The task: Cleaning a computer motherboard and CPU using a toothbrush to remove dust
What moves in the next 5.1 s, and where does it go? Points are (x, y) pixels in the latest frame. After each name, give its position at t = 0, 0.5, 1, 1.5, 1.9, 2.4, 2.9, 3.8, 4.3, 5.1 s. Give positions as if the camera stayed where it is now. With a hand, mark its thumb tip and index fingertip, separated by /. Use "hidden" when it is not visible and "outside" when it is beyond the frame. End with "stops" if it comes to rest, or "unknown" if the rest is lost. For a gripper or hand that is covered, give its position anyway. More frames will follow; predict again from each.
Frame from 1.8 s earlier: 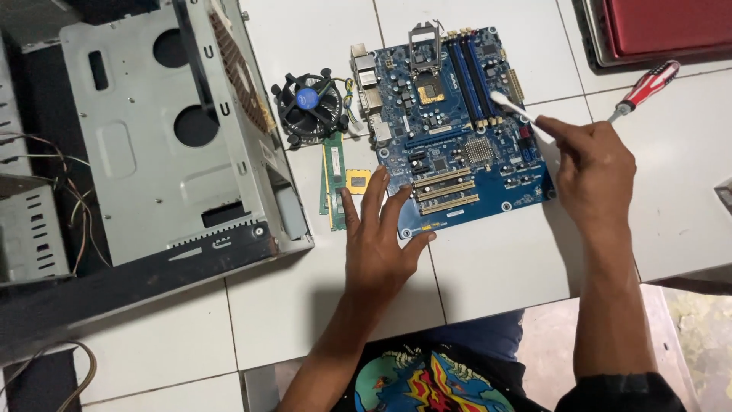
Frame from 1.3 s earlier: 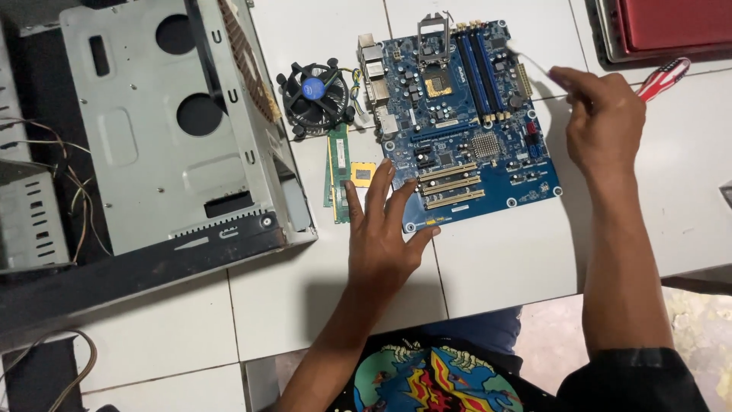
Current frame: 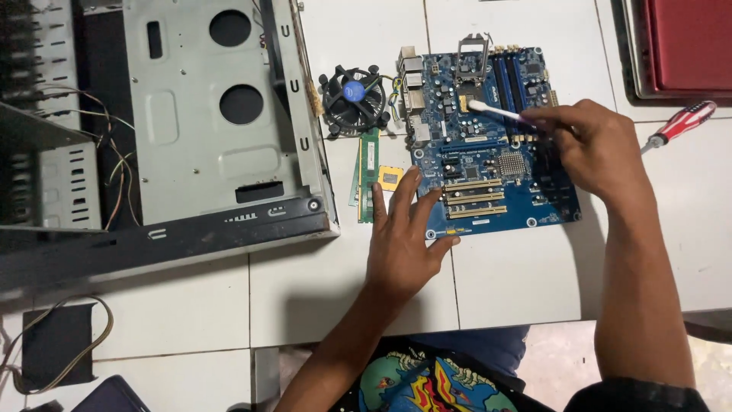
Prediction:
white and purple toothbrush: (511, 116) (509, 98) (478, 92) (450, 99) (444, 127) (445, 126) (415, 111) (403, 80) (444, 113) (443, 180)
right hand: (558, 133)/(531, 112) (553, 120)/(523, 95) (518, 109)/(489, 94) (483, 117)/(465, 104) (462, 152)/(449, 137) (480, 149)/(457, 137) (444, 143)/(425, 121) (419, 112)/(419, 103) (464, 129)/(451, 120) (477, 190)/(457, 186)

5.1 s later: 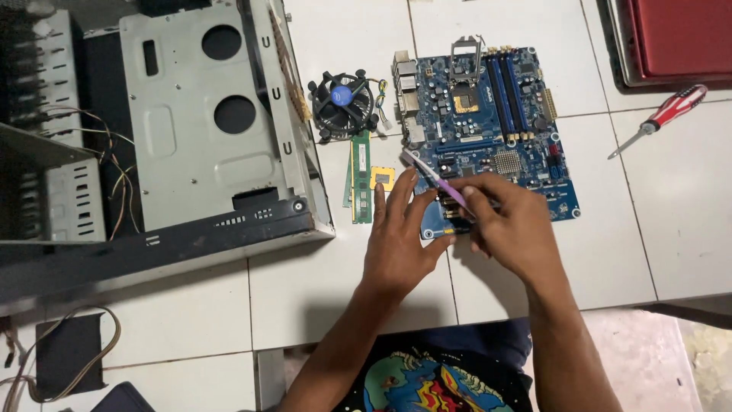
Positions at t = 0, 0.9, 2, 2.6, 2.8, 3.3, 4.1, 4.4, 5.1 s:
white and purple toothbrush: (438, 182) (408, 173) (428, 124) (508, 181) (504, 183) (499, 173) (479, 197) (473, 202) (520, 209)
left hand: (453, 237)/(434, 194) (437, 236)/(433, 193) (457, 238)/(434, 197) stops
right hand: (471, 191)/(452, 187) (413, 215)/(408, 198) (435, 151)/(434, 140) (523, 212)/(519, 201) (524, 211)/(519, 197) (510, 195)/(506, 189) (492, 225)/(487, 216) (490, 224)/(484, 214) (538, 243)/(533, 226)

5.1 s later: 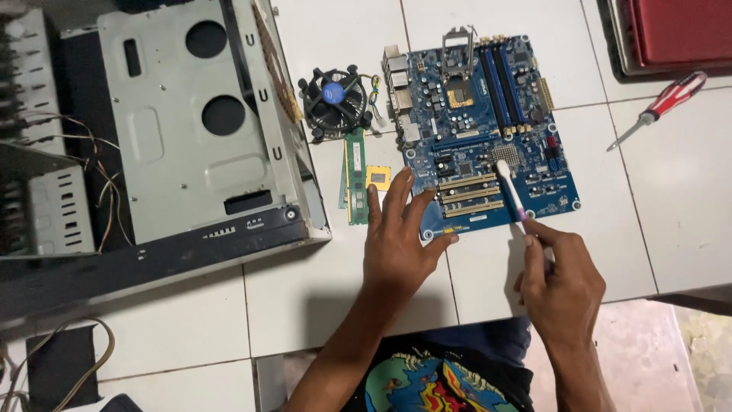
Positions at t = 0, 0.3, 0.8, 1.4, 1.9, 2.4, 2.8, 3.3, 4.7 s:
white and purple toothbrush: (518, 206) (523, 205) (523, 197) (530, 202) (503, 239) (480, 237) (476, 245) (476, 260) (474, 233)
right hand: (536, 240)/(531, 223) (541, 240)/(536, 226) (535, 226)/(535, 217) (543, 237)/(539, 218) (513, 277)/(509, 251) (503, 278)/(489, 246) (491, 293)/(480, 259) (492, 301)/(485, 271) (501, 257)/(494, 241)

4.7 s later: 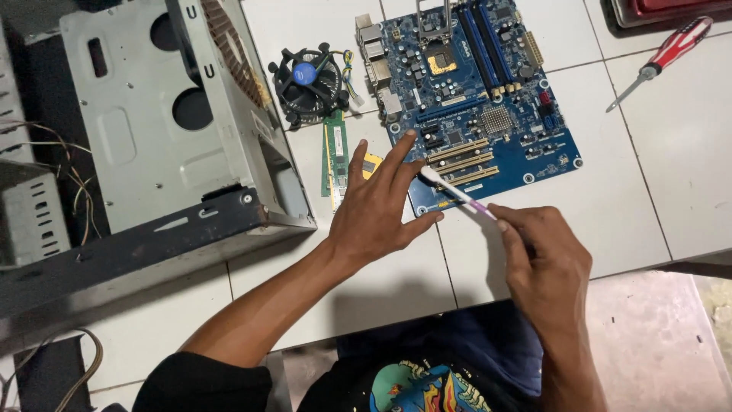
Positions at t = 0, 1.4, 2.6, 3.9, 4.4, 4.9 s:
white and purple toothbrush: (471, 203) (443, 215) (528, 207) (552, 150) (517, 135) (540, 156)
left hand: (442, 214)/(422, 161) (440, 217)/(409, 133) (444, 216)/(420, 139) (440, 212)/(425, 148) stops
right hand: (504, 224)/(494, 208) (460, 252)/(459, 226) (555, 235)/(546, 211) (563, 185)/(568, 159) (535, 163)/(531, 138) (562, 184)/(548, 166)

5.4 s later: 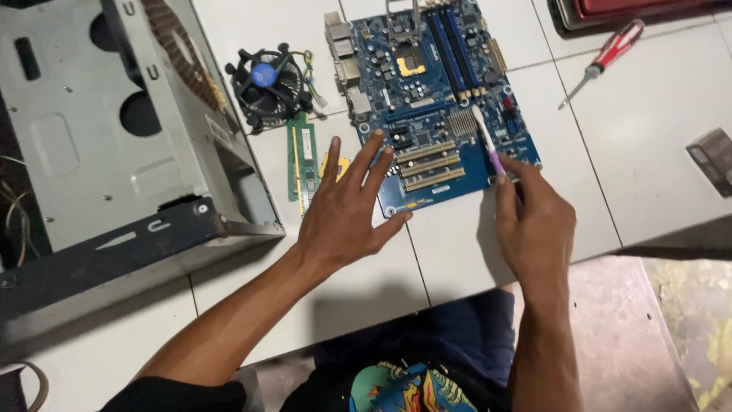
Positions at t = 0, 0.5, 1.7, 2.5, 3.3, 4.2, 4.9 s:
white and purple toothbrush: (492, 152) (487, 150) (472, 151) (472, 163) (483, 161) (466, 155) (478, 169)
right hand: (505, 181)/(498, 160) (498, 178)/(496, 160) (480, 183)/(480, 159) (483, 190)/(481, 166) (495, 187)/(491, 165) (474, 185)/(474, 161) (487, 200)/(488, 171)

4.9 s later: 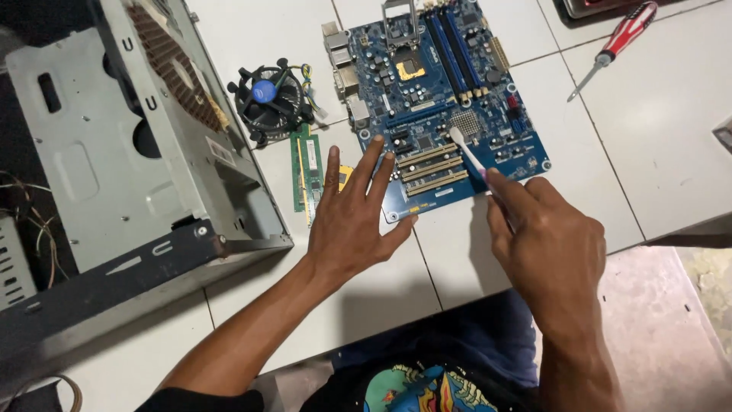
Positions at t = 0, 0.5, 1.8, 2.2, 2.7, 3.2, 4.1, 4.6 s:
white and purple toothbrush: (482, 171) (484, 155) (426, 153) (494, 114) (487, 77) (476, 49) (432, 78) (447, 117)
right hand: (492, 202)/(491, 172) (496, 186)/(492, 162) (441, 183)/(434, 155) (508, 135)/(508, 116) (507, 97)/(500, 78) (492, 71)/(490, 49) (450, 104)/(441, 87) (465, 149)/(456, 128)

